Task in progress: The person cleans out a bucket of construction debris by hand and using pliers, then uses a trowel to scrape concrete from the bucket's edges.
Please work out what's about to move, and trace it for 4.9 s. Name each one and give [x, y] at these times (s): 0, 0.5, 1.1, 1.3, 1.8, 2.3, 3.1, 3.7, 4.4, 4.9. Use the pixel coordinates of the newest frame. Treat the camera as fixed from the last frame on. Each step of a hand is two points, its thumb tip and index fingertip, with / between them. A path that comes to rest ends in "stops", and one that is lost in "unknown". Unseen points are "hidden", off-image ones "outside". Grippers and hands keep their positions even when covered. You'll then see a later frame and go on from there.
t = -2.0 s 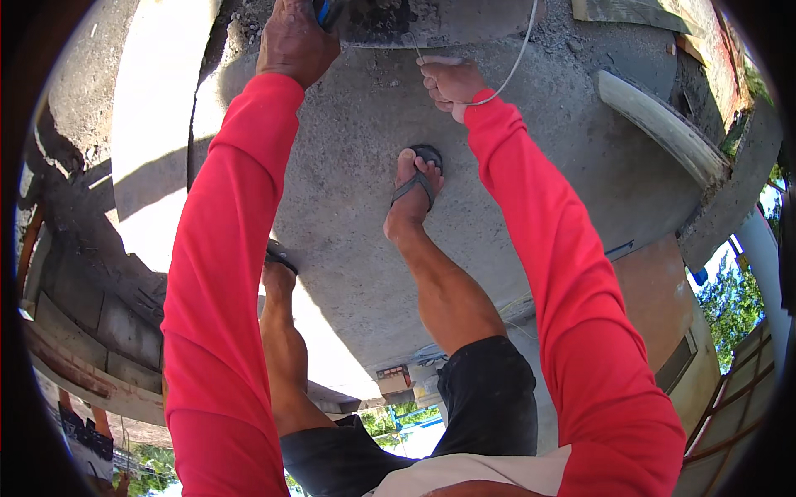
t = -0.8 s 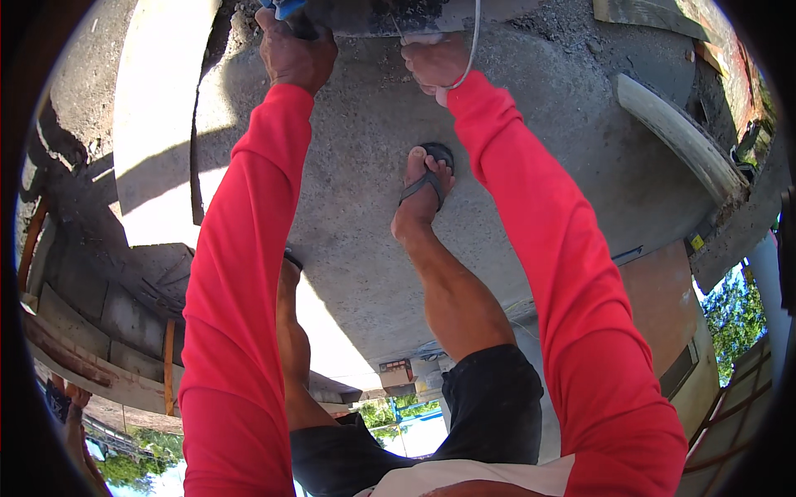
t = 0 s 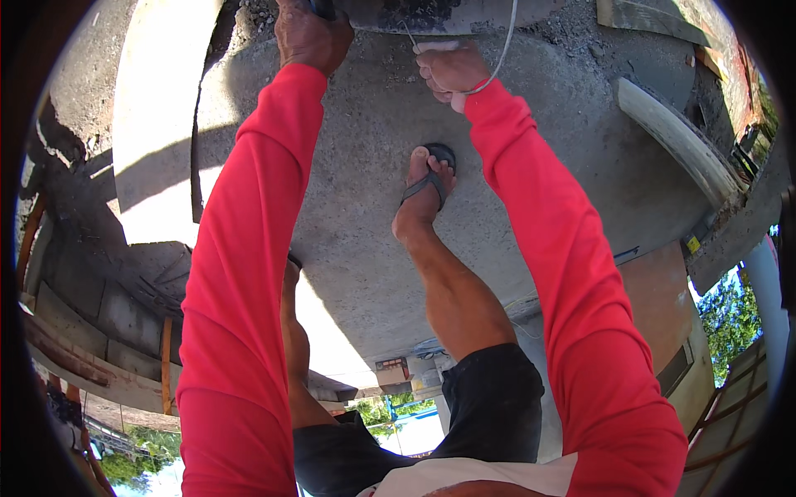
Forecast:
cement-stained plastic bucket with wire handle: [429, 10] outside outside outside outside [465, 6] [430, 148] [412, 161] [410, 153] [407, 151]
blue-handled pliers: [320, 6] [289, 103] [346, 39] [364, 42] [354, 41] [263, 102] [263, 186] [127, 332] [336, 210] [354, 225]
left hand: outside [302, 126]/[269, 98] [344, 92]/[321, 60] [349, 74]/[333, 42] [321, 92]/[307, 61] [289, 158]/[256, 126] [309, 245]/[298, 233] [168, 294]/[159, 282] [339, 258]/[325, 248] [351, 270]/[339, 258]
right hand: [425, 52]/[417, 55] [425, 43]/[413, 50] [419, 46]/[414, 53] [417, 46]/[422, 54] [401, 47]/[415, 53] [429, 97]/[416, 101] [446, 247]/[430, 232] [411, 195]/[429, 190] [404, 201]/[406, 188] [413, 197]/[406, 171]

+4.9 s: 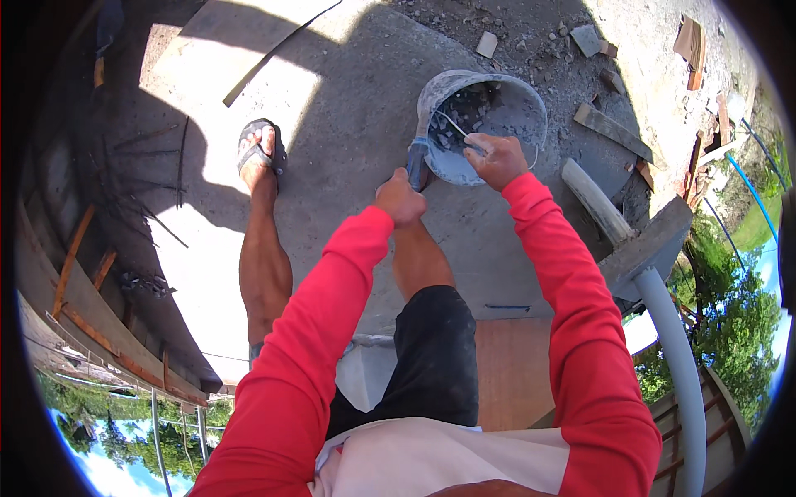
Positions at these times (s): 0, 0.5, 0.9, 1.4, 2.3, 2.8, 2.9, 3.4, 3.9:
cement-stained plastic bucket with wire handle: [481, 124] [476, 123] [484, 127] [477, 131] [492, 135] [490, 139] [489, 138] [487, 135] [503, 141]
blue-handled pliers: [419, 150] [418, 154] [312, 156] [351, 166] [407, 146] [429, 152] [426, 153] [414, 144] [403, 143]
left hand: [399, 179]/[387, 170] [390, 186]/[381, 174] [323, 205]/[309, 186] [340, 217]/[336, 198] [401, 203]/[407, 180] [410, 208]/[421, 184] [409, 208]/[416, 188] [406, 186]/[393, 158] [385, 181]/[387, 133]
right hand: [471, 148]/[471, 134] [471, 151]/[471, 137] [468, 147]/[466, 137] [475, 128]/[474, 118] [509, 157]/[508, 144] [498, 158]/[496, 146] [496, 159]/[492, 147] [483, 149]/[480, 138] [494, 141]/[493, 132]

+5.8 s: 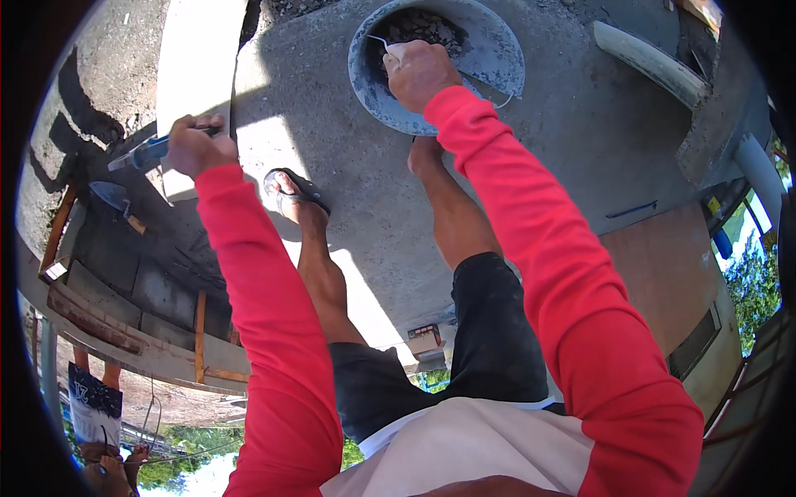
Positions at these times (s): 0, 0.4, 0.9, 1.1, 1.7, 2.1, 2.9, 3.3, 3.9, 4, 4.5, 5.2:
cement-stained plastic bucket with wire handle: [438, 60] [443, 63] [437, 58] [433, 60] [436, 29] outside outside outside outside outside outside outside
blue-handled pliers: [149, 152] [143, 153] [299, 130] [320, 133] [295, 79] [279, 131] [299, 82] outside [309, 9] [300, 14] [308, 35] [339, 19]
left hand: [240, 105]/[239, 102] [184, 147]/[177, 146] [328, 179]/[324, 182] [343, 184]/[339, 189] [300, 134]/[294, 130] [292, 177]/[279, 166] [304, 129]/[289, 116] [323, 40]/[300, 14] [295, 54]/[279, 33] [295, 60]/[274, 40] [296, 80]/[281, 66] [324, 58]/[311, 42]
right hand: [391, 56]/[395, 60] [399, 72]/[404, 72] [394, 96]/[396, 75] [447, 104]/[484, 64] [501, 80]/[500, 70] outside [391, 15]/[389, 18] [390, 20]/[388, 18] [400, 12]/[397, 8] [405, 9]/[402, 6] outside [399, 6]/outside

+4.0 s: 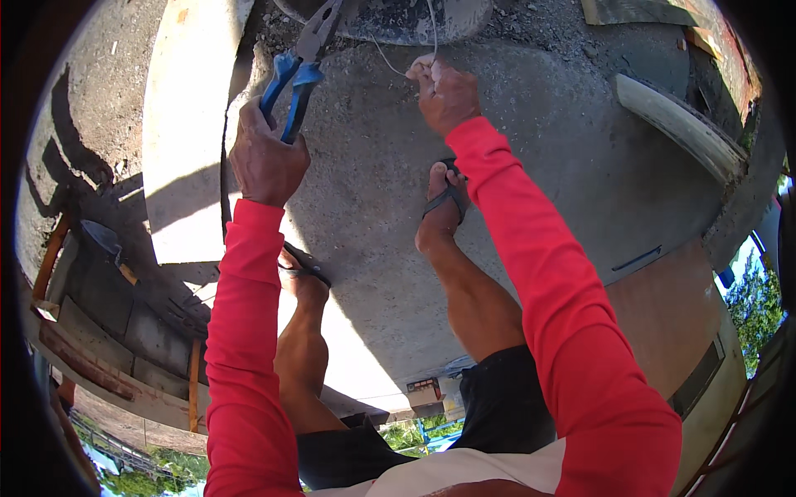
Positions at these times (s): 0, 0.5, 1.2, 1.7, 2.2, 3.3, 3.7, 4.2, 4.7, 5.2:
cement-stained plastic bucket with wire handle: [386, 11] [370, 5] [376, 12] [380, 16] outside [448, 136] [404, 177] [395, 177] [350, 186] [343, 185]
blue-handled pliers: [296, 71] [306, 96] [344, 79] [308, 60] [304, 85] [266, 255] [318, 325] [344, 319] [242, 280] [297, 234]
left hand: [290, 131]/[263, 104] [292, 154]/[274, 135] [325, 128]/[310, 106] [302, 125]/[278, 111] [308, 151]/[288, 138] [308, 306]/[284, 274] [333, 382]/[325, 350] [352, 369]/[345, 338] [294, 336]/[271, 313] [330, 300]/[319, 280]
right hand: [423, 69]/[419, 65] [439, 34]/[440, 34] [418, 66]/[415, 57] [418, 55]/[416, 55] [433, 37]/[430, 37] [510, 187]/[539, 185] [521, 204]/[549, 239] [489, 194]/[514, 226] [405, 183]/[422, 175] [389, 197]/[408, 186]

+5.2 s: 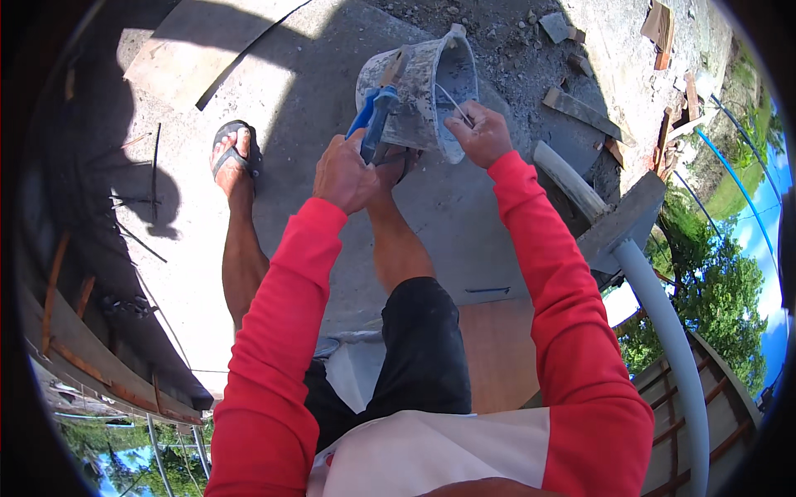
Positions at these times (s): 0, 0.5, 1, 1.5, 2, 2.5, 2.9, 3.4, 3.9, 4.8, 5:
cement-stained plastic bucket with wire handle: [417, 96] [418, 91] [420, 89] [424, 95] [434, 87] [431, 80] [429, 78] [397, 86] [402, 101] [406, 54] [446, 39]
blue-handled pliers: [381, 101] [146, 148] [103, 161] [249, 106] [370, 122] [393, 110] [386, 107] [302, 58] [266, 82] [336, 15] outside
left hand: [366, 161]/[361, 143] [308, 119]/[299, 110] [259, 116]/[237, 118] [294, 182]/[291, 167] [376, 188]/[377, 166] [390, 172]/[393, 144] [393, 152]/[373, 130] [280, 92]/[277, 68] [238, 120]/[248, 73] [365, 39]/[349, 47] [422, 13]/[395, 19]
right hand: [450, 117]/[458, 119] [469, 101]/[465, 106] [469, 97]/[464, 100] [461, 108]/[457, 113] [437, 122]/[449, 103] [439, 104]/[451, 84] [434, 102]/[445, 87] [341, 67]/[368, 62] [372, 122]/[371, 121] [385, 124]/[405, 108] [490, 74]/[487, 80]

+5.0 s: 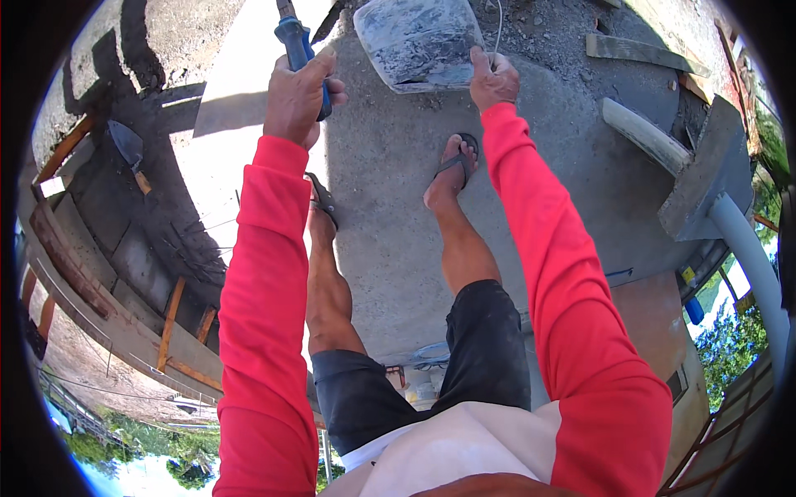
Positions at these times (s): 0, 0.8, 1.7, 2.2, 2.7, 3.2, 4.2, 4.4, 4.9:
cement-stained plastic bucket with wire handle: [420, 40] [472, 10] [435, 88] [404, 86] [403, 104] [396, 121] [381, 135] [385, 135] [390, 142]
blue-handled pliers: [294, 36] [325, 139] [363, 205] [323, 188] [337, 155] [310, 132] [370, 110] [377, 118] [372, 136]
left hand: [332, 55]/[327, 67] [359, 174]/[341, 175] [371, 237]/[360, 218] [353, 203]/[350, 200] [351, 146]/[365, 151] [336, 132]/[343, 148] [389, 150]/[375, 149] [403, 152]/[381, 152] [398, 164]/[375, 160]
right hand: [473, 54]/[481, 60] [543, 42]/[533, 48] [416, 165]/[415, 114] [369, 127]/[361, 98] [374, 120]/[381, 112] [388, 171]/[383, 151] [412, 178]/[408, 203] [416, 182]/[413, 206] [420, 192]/[428, 211]

